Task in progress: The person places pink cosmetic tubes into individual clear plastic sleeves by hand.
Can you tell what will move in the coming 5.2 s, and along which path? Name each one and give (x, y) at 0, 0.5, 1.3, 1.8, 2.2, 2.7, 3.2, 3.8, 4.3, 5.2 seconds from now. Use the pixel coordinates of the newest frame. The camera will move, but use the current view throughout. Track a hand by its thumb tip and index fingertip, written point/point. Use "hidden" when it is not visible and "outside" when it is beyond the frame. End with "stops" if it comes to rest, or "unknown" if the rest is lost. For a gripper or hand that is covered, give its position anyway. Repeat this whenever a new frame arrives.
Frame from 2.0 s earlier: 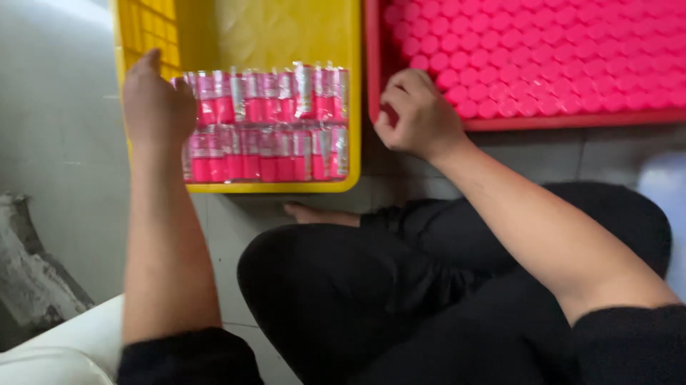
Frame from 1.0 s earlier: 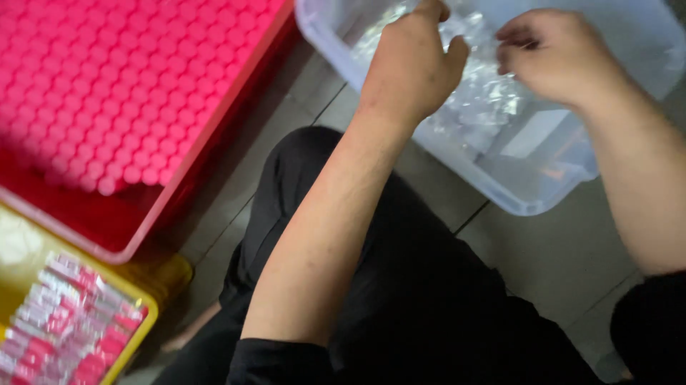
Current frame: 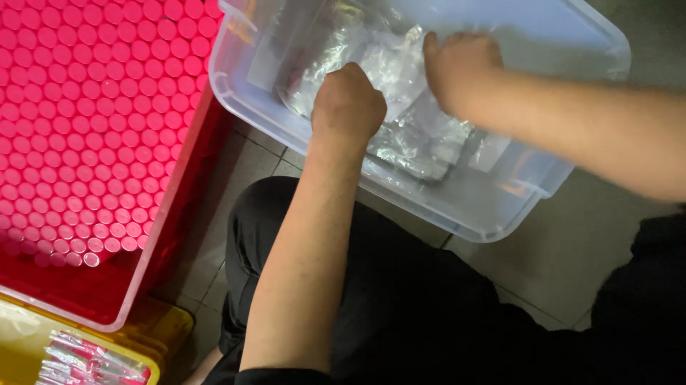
stack of clear plastic sleeves: hidden hidden hidden hidden hidden hidden hidden (419, 95) (481, 167) (489, 177)
left hand: (360, 99)/(360, 92) (344, 84)/(334, 86) (352, 85)/(343, 81) (347, 85)/(340, 81) (344, 85)/(336, 76) (344, 85)/(337, 78) (341, 77)/(334, 77) (304, 142)/(285, 106) (451, 147)/(464, 133) (270, 142)/(278, 146)
right hand: (453, 78)/(443, 34) (365, 100)/(366, 95) (394, 83)/(400, 85) (371, 90)/(382, 69) (391, 78)/(379, 56) (406, 111)/(384, 86) (370, 85)/(370, 80) (429, 106)/(417, 114) (513, 197)/(505, 201) (493, 217)/(437, 173)

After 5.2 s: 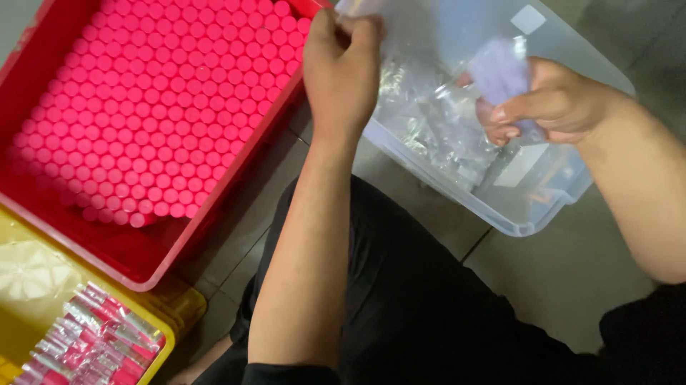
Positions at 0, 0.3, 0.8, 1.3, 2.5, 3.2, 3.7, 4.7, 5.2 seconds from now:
stack of clear plastic sleeves: (504, 83) (524, 53) (283, 182) (214, 132) (222, 190) (202, 226) (199, 225) (237, 219) (235, 223)
clear plastic sleeve: hidden hidden hidden hidden hidden hidden hidden (251, 203) (234, 198)
left hand: (363, 26)/(365, 36) (338, 68)/(347, 85) (286, 233)/(279, 184) (240, 205)/(233, 192) (213, 195)/(195, 199) (183, 216)/(171, 209) (203, 223)/(186, 208) (250, 210)/(252, 203) (249, 213)/(247, 213)
right hand: (504, 116)/(466, 82) (540, 131)/(482, 90) (313, 187)/(295, 175) (214, 154)/(215, 148) (239, 191)/(214, 187) (240, 257)/(208, 224) (200, 238)/(203, 235) (232, 193)/(231, 188) (222, 187)/(219, 181)

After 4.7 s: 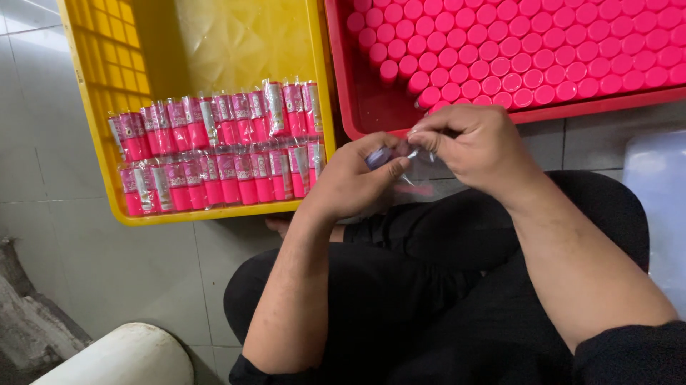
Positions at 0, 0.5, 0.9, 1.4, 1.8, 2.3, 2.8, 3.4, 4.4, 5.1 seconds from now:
stack of clear plastic sleeves: (378, 158) (367, 155) (365, 149) (380, 148) (413, 150) (366, 134) (309, 124) (343, 137) (319, 124) (175, 149)
pink cosmetic tube: hidden hidden hidden hidden hidden hidden hidden (414, 86) (390, 85) (213, 136)
clear plastic sleeve: (416, 166) (400, 141) (393, 134) (399, 152) (424, 156) (393, 120) (330, 104) (365, 122) (354, 105) (209, 137)
left hand: (407, 170)/(405, 156) (394, 164)/(386, 157) (395, 163)/(387, 150) (396, 165)/(390, 143) (412, 174)/(419, 134) (371, 153)/(378, 128) (338, 130)/(331, 108) (368, 145)/(364, 113) (364, 119)/(342, 91) (182, 126)/(172, 99)
right hand: (409, 140)/(413, 135) (411, 128)/(411, 117) (402, 123)/(405, 124) (419, 155)/(421, 155) (431, 162)/(435, 170) (454, 106)/(433, 120) (382, 96)/(383, 84) (445, 81)/(444, 43) (422, 85)/(430, 52) (223, 142)/(189, 90)

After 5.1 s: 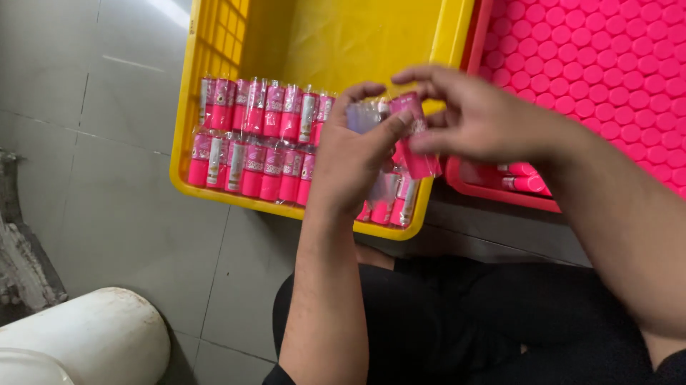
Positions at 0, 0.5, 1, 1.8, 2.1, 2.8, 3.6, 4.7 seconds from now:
stack of clear plastic sleeves: (370, 134) (314, 128) (329, 128) (502, 165) (498, 163) (489, 160) (494, 170) (479, 157)
pink cosmetic tube: (414, 136) (404, 91) (428, 99) stops
clear plastic sleeve: (414, 136) (404, 91) (428, 96) stops
clear plastic sleeve: hidden hidden hidden (536, 169) (529, 168) (530, 160) (531, 174) (524, 149)
left hand: (407, 119)/(383, 89) (302, 102)/(277, 74) (314, 109)/(290, 75) (536, 187)/(520, 152) (518, 183)/(523, 145) (513, 184)/(514, 147) (510, 193)/(511, 150) (515, 175)/(499, 128)
right hand: (419, 144)/(396, 86) (405, 86)/(404, 73) (396, 81)/(415, 45) (547, 166)/(553, 155) (546, 159)/(541, 159) (550, 160)/(556, 155) (555, 182)/(559, 182) (504, 132)/(501, 134)

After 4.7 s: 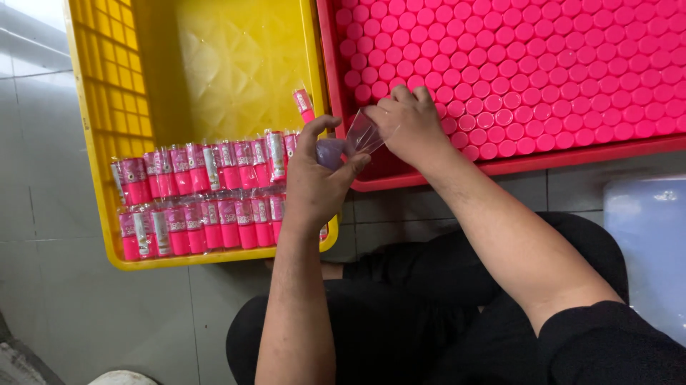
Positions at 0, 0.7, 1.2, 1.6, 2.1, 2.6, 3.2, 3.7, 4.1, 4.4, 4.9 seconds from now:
stack of clear plastic sleeves: (330, 153) (304, 147) (348, 160) (360, 166) (362, 160) (353, 178) hidden hidden hidden (290, 132) (380, 189)
pink cosmetic tube: hidden (386, 101) (429, 118) (406, 130) (405, 121) (364, 127) (271, 90) (295, 107) (295, 105) (308, 108) (308, 108)
clear plastic sleeve: (366, 133) (344, 120) (381, 145) (382, 150) (387, 136) (354, 122) (270, 86) (295, 105) (295, 102) (308, 105) (308, 105)
left hand: (367, 158)/(337, 122) (337, 150)/(302, 117) (372, 168)/(355, 131) (389, 171)/(371, 145) (395, 163)/(368, 137) (350, 134)/(329, 113) (277, 95)/(267, 60) (305, 121)/(288, 92) (303, 121)/(283, 81) (292, 115)/(266, 68) (379, 162)/(382, 142)
right hand: (375, 115)/(376, 117) (386, 111)/(384, 90) (450, 115)/(442, 93) (417, 132)/(420, 94) (412, 131)/(427, 85) (380, 154)/(396, 123) (363, 177)/(371, 160) (370, 163)/(374, 161) (372, 160)/(377, 159) (368, 156)/(374, 149) (391, 152)/(389, 135)

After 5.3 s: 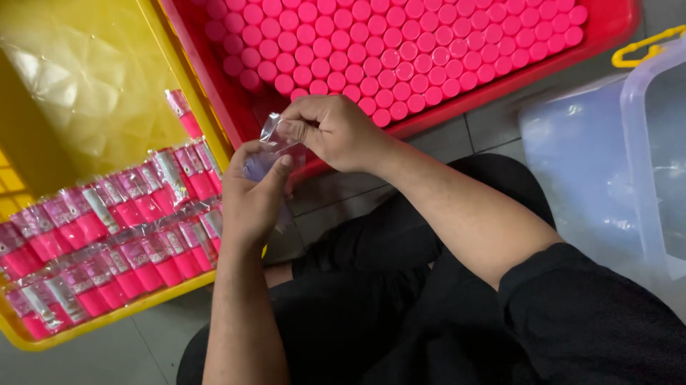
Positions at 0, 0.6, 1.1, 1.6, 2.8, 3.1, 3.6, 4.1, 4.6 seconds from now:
stack of clear plastic sleeves: (263, 173) (256, 164) (261, 168) (252, 169) (258, 168) (257, 167) (273, 192) (71, 110) hidden
pink cosmetic tube: hidden hidden hidden hidden (298, 104) (278, 114) (271, 125) (111, 102) (181, 123)
clear plastic sleeve: (279, 137) (283, 145) (283, 152) (276, 140) (280, 142) (271, 141) (263, 130) (105, 100) (181, 120)
left hand: (288, 158)/(275, 149) (289, 166)/(264, 148) (293, 172)/(271, 145) (285, 170)/(266, 152) (294, 165)/(262, 138) (284, 160)/(257, 135) (241, 149)/(237, 128) (112, 108)/(42, 77) (175, 111)/(165, 94)
right hand: (281, 126)/(281, 135) (290, 133)/(283, 128) (299, 152)/(295, 153) (330, 133)/(326, 105) (317, 84)/(312, 62) (276, 151)/(278, 77) (282, 142)/(280, 104) (294, 104)/(291, 93) (295, 95)/(290, 90)

